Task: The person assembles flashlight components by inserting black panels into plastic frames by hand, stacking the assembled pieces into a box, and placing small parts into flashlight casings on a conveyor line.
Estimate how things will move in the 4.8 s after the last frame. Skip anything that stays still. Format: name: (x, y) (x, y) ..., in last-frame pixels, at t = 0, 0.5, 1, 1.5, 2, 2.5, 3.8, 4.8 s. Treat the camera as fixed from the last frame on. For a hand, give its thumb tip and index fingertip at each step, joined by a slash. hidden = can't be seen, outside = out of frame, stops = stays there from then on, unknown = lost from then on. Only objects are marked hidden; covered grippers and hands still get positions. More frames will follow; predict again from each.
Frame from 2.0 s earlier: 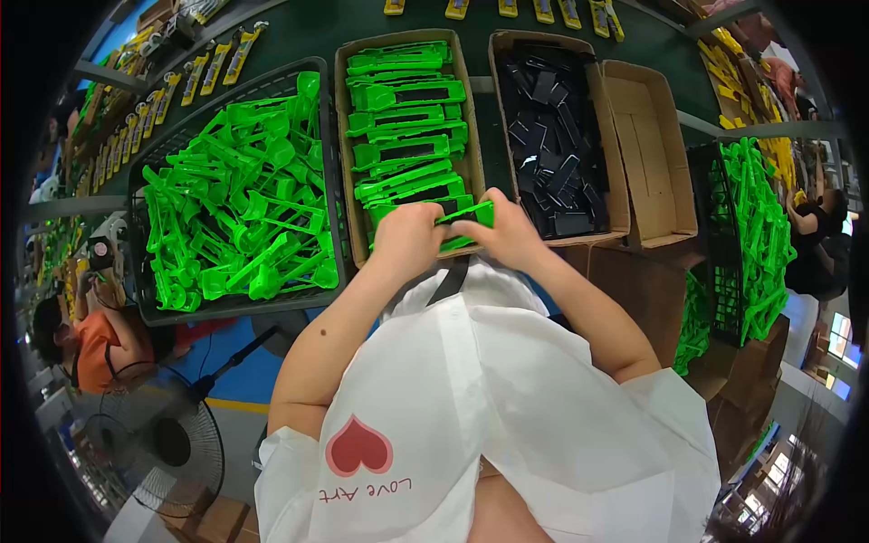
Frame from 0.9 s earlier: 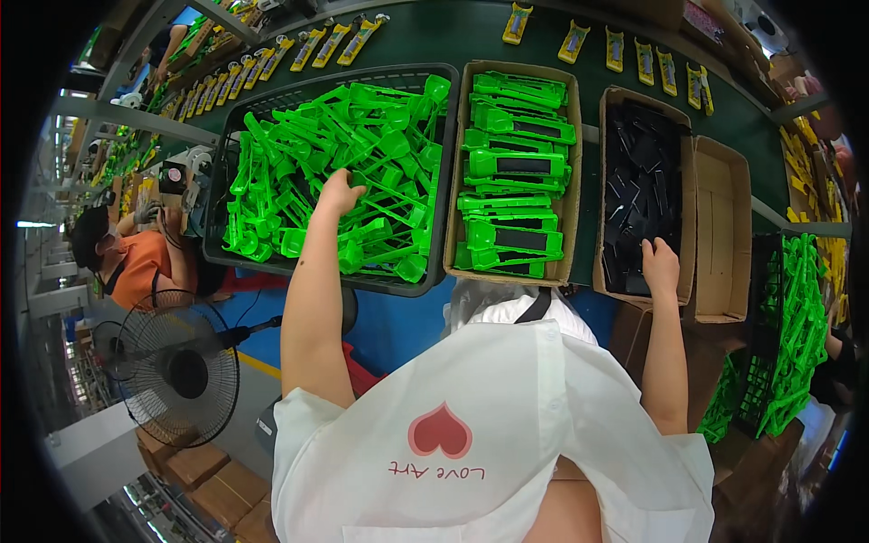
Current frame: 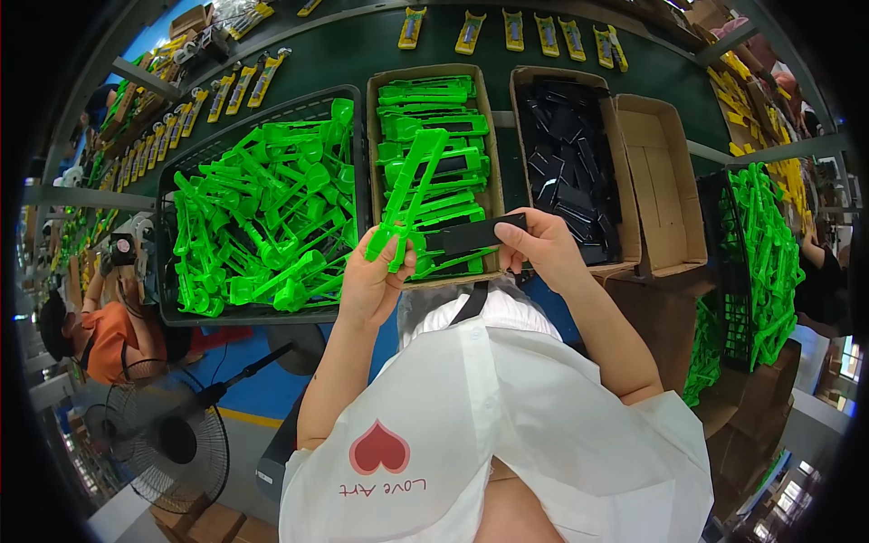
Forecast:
green plastic frame: (409, 194) (462, 250) (467, 249) (485, 246) (438, 237) (448, 220) stops
black rectangular panel: (478, 235) (484, 246) (473, 248) (491, 248) (447, 243) (455, 220) stops
green plastic frame: hidden hidden hidden hidden hidden (298, 205) (322, 226) (324, 201)
black rectangular panel: hidden hidden hidden hidden hidden hidden (615, 217) (590, 212)
left hand: (390, 235)/(397, 227) (432, 252)/(439, 246) (435, 254)/(441, 247) (478, 252)/(457, 251) (440, 228)/(417, 172) (306, 217)/(300, 212) (301, 259)/(294, 255) (310, 239)/(313, 225)
right hand: (496, 233)/(497, 235) (502, 242)/(505, 250) (501, 232)/(531, 221) (497, 247)/(522, 245) (562, 225)/(574, 221) (607, 230)/(614, 225) (615, 224)/(623, 222) (601, 208)/(601, 209)

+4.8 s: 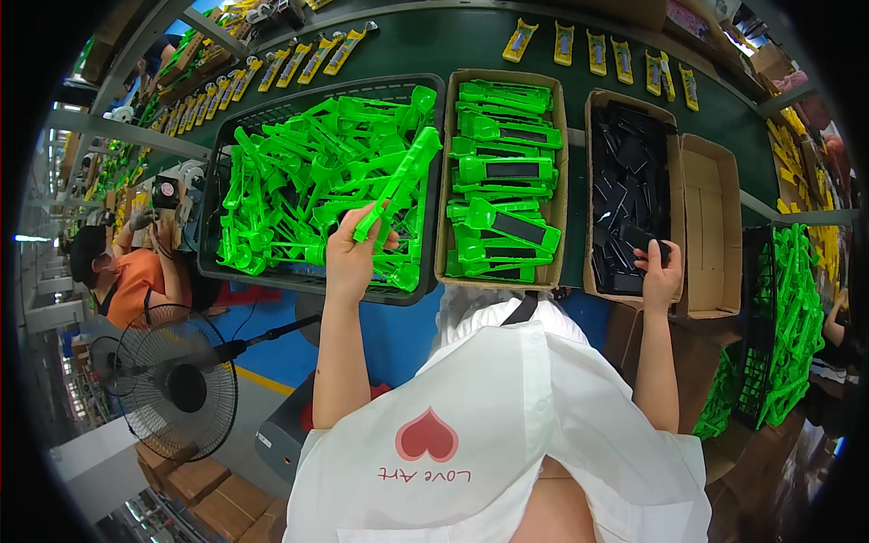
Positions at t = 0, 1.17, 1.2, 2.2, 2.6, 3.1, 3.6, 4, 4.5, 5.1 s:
green plastic frame: (398, 183) (523, 252) (524, 252) (519, 228) (514, 214) stops
black rectangular panel: (644, 243) (540, 249) (540, 249) (525, 230) (520, 215) stops
green plastic frame: hidden hidden hidden hidden hidden (386, 147) (468, 179) (534, 253) (525, 255) (521, 257)
black rectangular panel: hidden hidden hidden hidden hidden (638, 239) (603, 244) (559, 253) (542, 252) (551, 256)
left hand: (373, 218)/(379, 205) (495, 249)/(499, 245) (494, 248)/(500, 245) (503, 232)/(500, 202) (472, 203)/(485, 185) (375, 177)/(378, 173) (457, 198)/(467, 209) (504, 244)/(509, 241) (503, 249)/(509, 246) (494, 251)/(499, 246)
right hand: (653, 241)/(652, 241) (555, 247)/(562, 261) (553, 246)/(562, 261) (551, 252)/(562, 238) (641, 240)/(646, 234) (628, 231)/(635, 229) (624, 236)/(621, 245) (583, 255)/(580, 264) (561, 253)/(565, 267) (568, 258)/(570, 271)

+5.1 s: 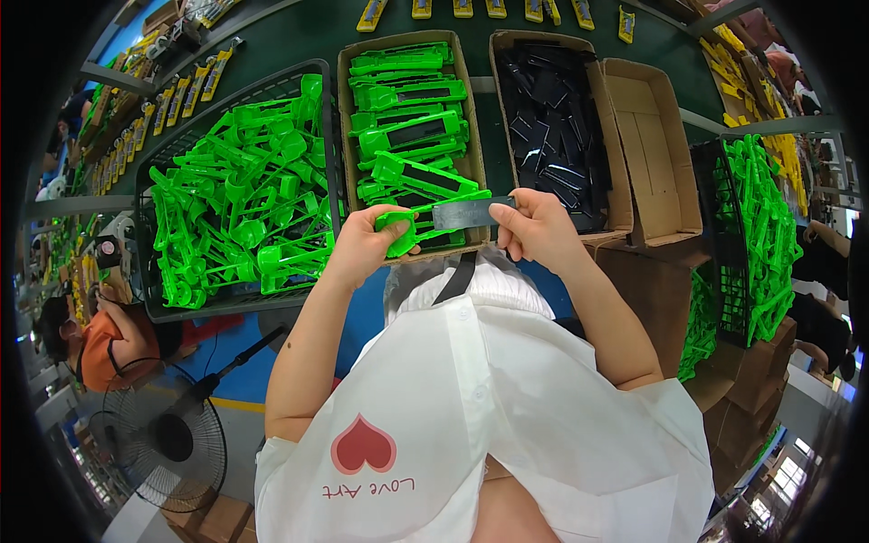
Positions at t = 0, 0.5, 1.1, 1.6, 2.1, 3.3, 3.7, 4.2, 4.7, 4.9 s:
green plastic frame: (441, 221) (446, 225) (446, 221) (443, 222) (442, 226) (444, 238) (449, 243) (433, 230) stops
black rectangular panel: (471, 213) (461, 220) (460, 216) (455, 217) (452, 221) (454, 233) (453, 240) (439, 231) stops
left hand: (410, 222)/(416, 216) (416, 226)/(421, 221) (417, 224)/(422, 216) (413, 225)/(419, 219) (415, 228)/(420, 224) (419, 237)/(428, 231) (423, 247)/(417, 232) (428, 230)/(418, 190) (440, 184)/(397, 142) (447, 173)/(397, 141)
right hand: (491, 211)/(497, 224) (479, 215)/(493, 224) (472, 212)/(491, 224) (470, 214)/(499, 221) (462, 218)/(490, 223) (471, 231)/(501, 231) (475, 234)/(499, 236) (452, 246)/(473, 226) (521, 155)/(546, 149) (545, 153)/(554, 156)

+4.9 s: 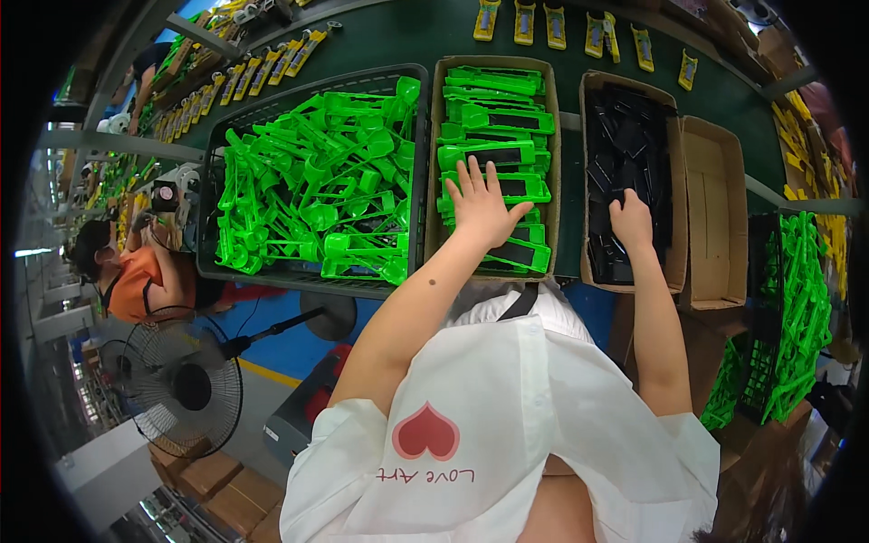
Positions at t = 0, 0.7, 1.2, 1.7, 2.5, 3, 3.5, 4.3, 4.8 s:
green plastic frame: hidden (379, 142) (496, 198) (509, 245) (514, 247) (522, 234) (512, 163) (498, 151) (498, 151)
black rectangular panel: (619, 198) (608, 218) (545, 228) (530, 244) (520, 244) (525, 236) (523, 167) (504, 151) (504, 151)
green plastic frame: hidden hidden hidden hidden hidden hidden hidden (376, 110) (314, 126)
black rectangular panel: hidden hidden hidden hidden hidden hidden hidden (622, 228) (590, 217)
left hand: (522, 202)/(481, 161) (378, 172)/(381, 160) (460, 222)/(470, 216) (477, 245)/(485, 242) (481, 246)/(488, 240) (516, 247)/(496, 239) (515, 174)/(506, 159) (392, 140)/(394, 128) (312, 147)/(309, 140)
right hand: (616, 200)/(623, 204) (588, 222)/(594, 235) (571, 225)/(563, 233) (553, 244)/(559, 254) (548, 234)/(576, 231) (540, 236)/(567, 238) (556, 214)/(561, 206) (617, 213)/(618, 215) (583, 221)/(586, 217)

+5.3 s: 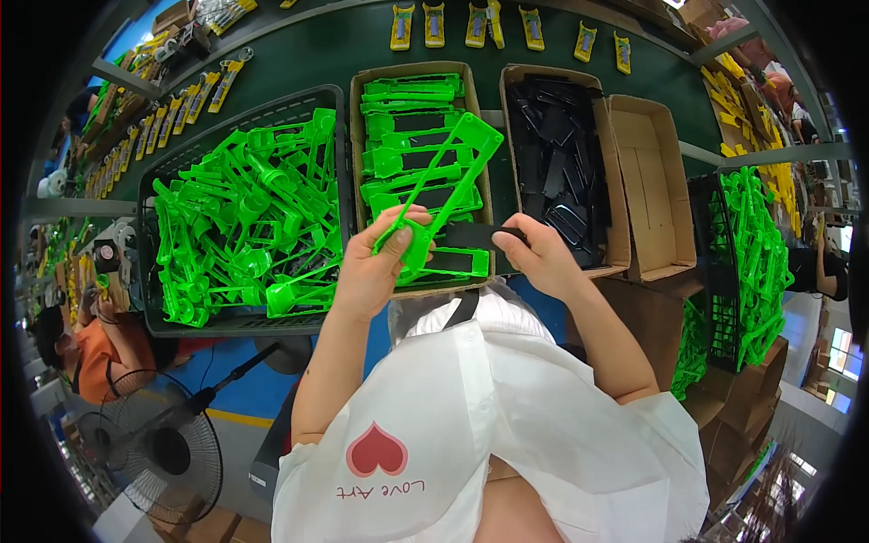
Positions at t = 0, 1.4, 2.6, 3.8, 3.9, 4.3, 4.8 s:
green plastic frame: (437, 190) (462, 248) (421, 112) stops
black rectangular panel: (483, 236) (472, 249) (427, 113) stops
green plastic frame: hidden hidden (282, 187) (444, 225) (474, 254) (411, 233) (427, 257)
black rectangular panel: hidden hidden (545, 188) (450, 243) (447, 229) (450, 252) (443, 253)
left hand: (412, 230)/(426, 218) (468, 250)/(450, 247) (308, 208)/(295, 211) (411, 264)/(411, 241) (420, 278)/(423, 253) (384, 255)/(392, 247) (399, 259)/(404, 251)
right hand: (495, 239)/(500, 241) (472, 255)/(487, 236) (544, 183)/(546, 182) (467, 235)/(464, 245) (470, 227)/(466, 238) (474, 239)/(487, 259) (461, 245)/(479, 265)

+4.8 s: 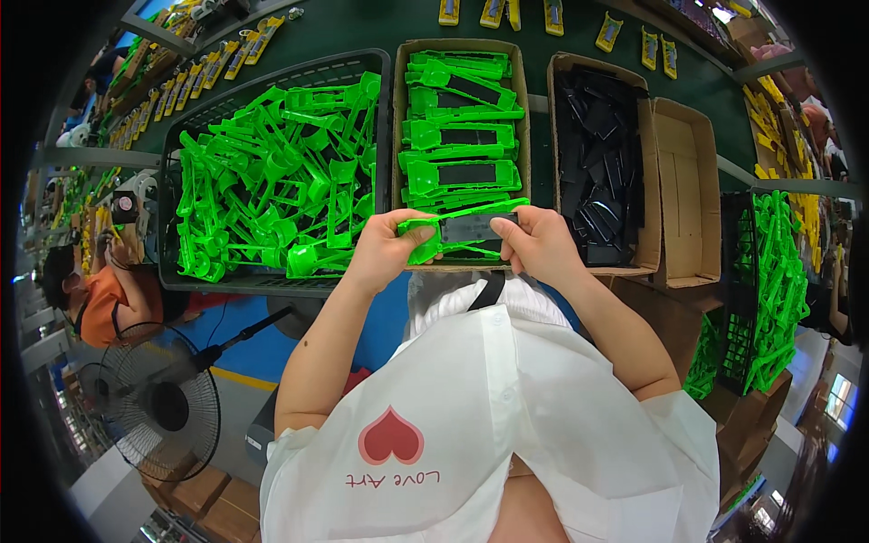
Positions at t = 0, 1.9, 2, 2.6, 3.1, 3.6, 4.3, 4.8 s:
green plastic frame: (462, 229) (440, 93) (450, 106) stops
black rectangular panel: (477, 228) (435, 101) hidden hidden hidden hidden hidden hidden
green plastic frame: hidden hidden hidden (327, 97) (382, 155) (473, 243) (478, 235) (478, 218)
black rectangular panel: hidden hidden hidden (590, 195) (507, 205) (497, 241) (485, 232) (484, 219)
left hand: (431, 229)/(437, 222) (422, 105)/(422, 79) (428, 121)/(425, 94) (323, 134)/(326, 119) (342, 189)/(339, 174) (443, 241)/(451, 233) (444, 235)/(446, 231) (478, 221)/(465, 211)
right hand: (495, 222)/(511, 245) (588, 188)/(598, 188) (595, 185)/(605, 185) (585, 203)/(588, 194) (532, 216)/(538, 232) (519, 239)/(522, 249) (509, 230)/(525, 229) (496, 237)/(512, 210)

